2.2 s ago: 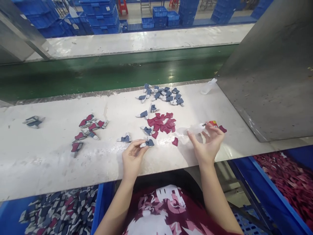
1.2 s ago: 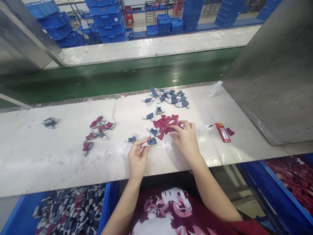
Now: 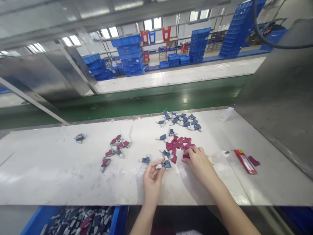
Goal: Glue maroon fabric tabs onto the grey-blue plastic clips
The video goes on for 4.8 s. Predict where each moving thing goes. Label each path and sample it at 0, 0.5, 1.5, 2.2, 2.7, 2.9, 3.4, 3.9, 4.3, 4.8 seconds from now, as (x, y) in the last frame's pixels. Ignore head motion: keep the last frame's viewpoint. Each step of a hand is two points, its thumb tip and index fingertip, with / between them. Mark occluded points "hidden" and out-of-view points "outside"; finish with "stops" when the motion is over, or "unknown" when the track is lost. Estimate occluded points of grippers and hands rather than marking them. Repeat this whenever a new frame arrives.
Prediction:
grey-blue plastic clip: (165, 164) (165, 166) (175, 165) (176, 166) (180, 167) (180, 168) (178, 167) (180, 167) (181, 169) (182, 177)
maroon fabric tab: (186, 157) (184, 159) (175, 168) (180, 168) (183, 172) (184, 172) (181, 170) (182, 168) (182, 166) (181, 174)
left hand: (163, 166)/(161, 163) (165, 168)/(162, 164) (173, 170)/(171, 160) (176, 169)/(173, 162) (180, 174)/(177, 165) (179, 172)/(177, 165) (177, 172)/(175, 165) (178, 175)/(179, 168) (179, 174)/(180, 167) (181, 176)/(186, 181)
right hand: (183, 155)/(185, 156) (186, 159)/(179, 156) (179, 167)/(182, 165) (184, 167)/(182, 158) (187, 169)/(181, 163) (188, 171)/(181, 163) (185, 168)/(178, 161) (182, 169)/(179, 161) (182, 174)/(183, 158) (185, 178)/(182, 175)

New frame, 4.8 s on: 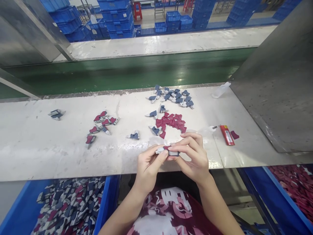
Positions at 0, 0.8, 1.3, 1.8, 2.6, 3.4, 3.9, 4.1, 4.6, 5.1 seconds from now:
translucent glue bottle: (205, 132) (205, 132) (205, 132) (206, 131) (180, 148) (183, 148) (185, 148) (184, 149) (178, 148) (177, 148)
grey-blue plastic clip: (168, 151) (168, 150) (113, 134) (109, 131) stops
maroon fabric tab: (167, 148) (168, 149) (114, 132) (109, 130) stops
grey-blue plastic clip: (134, 136) (134, 136) (134, 136) (143, 135) (159, 144) stops
left hand: (167, 150)/(171, 154) (167, 147)/(170, 149) (109, 137)/(112, 132) (139, 140)/(138, 130) (156, 148)/(157, 144) stops
right hand: (170, 152)/(167, 150) (172, 150)/(168, 155) (198, 144)/(202, 140) (192, 140)/(200, 128) (171, 146)/(175, 141) (174, 145)/(177, 142) (178, 146)/(178, 145) (177, 146)/(177, 145) (171, 146)/(171, 145) (170, 145)/(170, 143)

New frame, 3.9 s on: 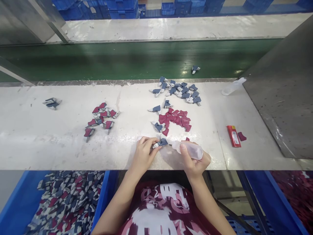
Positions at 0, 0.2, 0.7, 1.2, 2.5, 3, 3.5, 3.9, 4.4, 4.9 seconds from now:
translucent glue bottle: (190, 149) (189, 150) (182, 149) (181, 148) (221, 122) stops
grey-blue plastic clip: (162, 143) (162, 143) (161, 143) (161, 143) (163, 140) (163, 140) (163, 140) (163, 140) (168, 142) (172, 145)
maroon fabric tab: hidden hidden hidden hidden hidden (188, 123) (190, 128) (173, 140) (169, 143) (172, 147)
grey-blue plastic clip: (195, 69) (195, 69) (195, 69) (195, 69) (195, 69) (147, 66) (158, 96) (147, 122) stops
left hand: (159, 145)/(159, 142) (159, 145)/(159, 142) (158, 145)/(160, 142) (159, 146)/(159, 142) (151, 83)/(151, 80) (147, 72)/(144, 73) (152, 100)/(152, 100) (153, 140)/(151, 130) (163, 144)/(165, 139) (171, 151)/(170, 143)
right hand: (182, 145)/(182, 144) (181, 145)/(181, 144) (174, 145)/(175, 144) (173, 144)/(174, 142) (217, 122)/(248, 120) (185, 124)/(184, 119) (193, 130)/(191, 128) (177, 141)/(176, 140) (174, 142)/(174, 141) (178, 146)/(179, 145)

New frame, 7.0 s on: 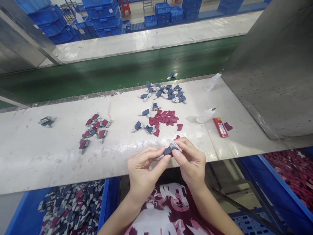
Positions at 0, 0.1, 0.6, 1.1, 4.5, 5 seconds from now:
translucent glue bottle: (205, 116) (205, 116) (205, 116) (205, 116) (205, 116) (203, 125)
grey-blue plastic clip: (169, 149) (170, 149) (165, 147) (161, 142) (84, 111) (84, 111)
maroon fabric tab: hidden hidden (168, 150) (162, 145) hidden hidden
grey-blue plastic clip: (172, 76) (172, 76) (172, 76) (172, 76) (144, 129) (152, 143)
left hand: (169, 157)/(168, 150) (169, 157)/(168, 150) (165, 153)/(163, 147) (161, 148)/(163, 140) (141, 129)/(143, 132) (153, 146)/(153, 140)
right hand: (172, 150)/(169, 145) (173, 149)/(169, 145) (168, 144)/(165, 141) (166, 139)/(161, 138) (203, 126)/(207, 120) (187, 128)/(201, 115)

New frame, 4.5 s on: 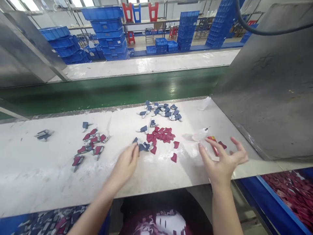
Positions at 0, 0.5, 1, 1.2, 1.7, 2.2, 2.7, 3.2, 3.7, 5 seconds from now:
translucent glue bottle: (200, 135) (198, 145) (170, 168) (168, 166) (169, 165) (173, 167) (168, 169) (165, 168) (166, 165) (198, 141)
grey-blue plastic clip: (141, 148) (149, 163) (150, 163) (149, 162) (150, 162) (150, 163) (150, 163) (149, 164) (148, 163) (148, 160)
left hand: (138, 147)/(141, 150) (150, 165)/(150, 158) (152, 165)/(150, 162) (152, 164)/(150, 162) (152, 166)/(150, 163) (154, 167)/(151, 163) (153, 167)/(151, 162) (152, 167)/(150, 163) (153, 167)/(151, 163) (146, 162)/(148, 158)
right hand: (198, 146)/(202, 140) (183, 147)/(196, 135) (163, 165)/(162, 159) (160, 165)/(159, 157) (162, 162)/(161, 156) (168, 164)/(166, 159) (162, 166)/(160, 161) (159, 166)/(157, 160) (161, 162)/(159, 159) (183, 141)/(190, 135)

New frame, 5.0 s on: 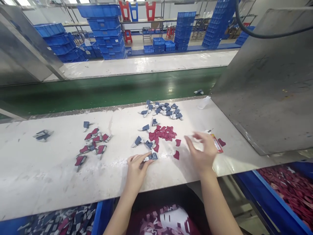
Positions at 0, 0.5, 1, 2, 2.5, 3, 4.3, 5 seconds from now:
grey-blue plastic clip: (153, 157) (153, 157) (152, 152) (157, 153) (161, 155) (163, 155) (161, 161) (157, 164)
maroon fabric tab: hidden (165, 135) (159, 152) (160, 155) (164, 157) (166, 158) (162, 159) (154, 160)
left hand: (150, 159)/(152, 155) (151, 160)/(153, 154) (151, 156)/(151, 149) (158, 157)/(157, 150) (161, 161)/(159, 153) (162, 160)/(161, 152) (158, 162)/(160, 156) (154, 161)/(158, 165)
right hand: (186, 138)/(193, 132) (163, 138)/(162, 134) (162, 148)/(159, 146) (163, 155)/(163, 158) (166, 154)/(159, 150) (170, 156)/(161, 148) (159, 167)/(162, 149) (155, 164)/(153, 162)

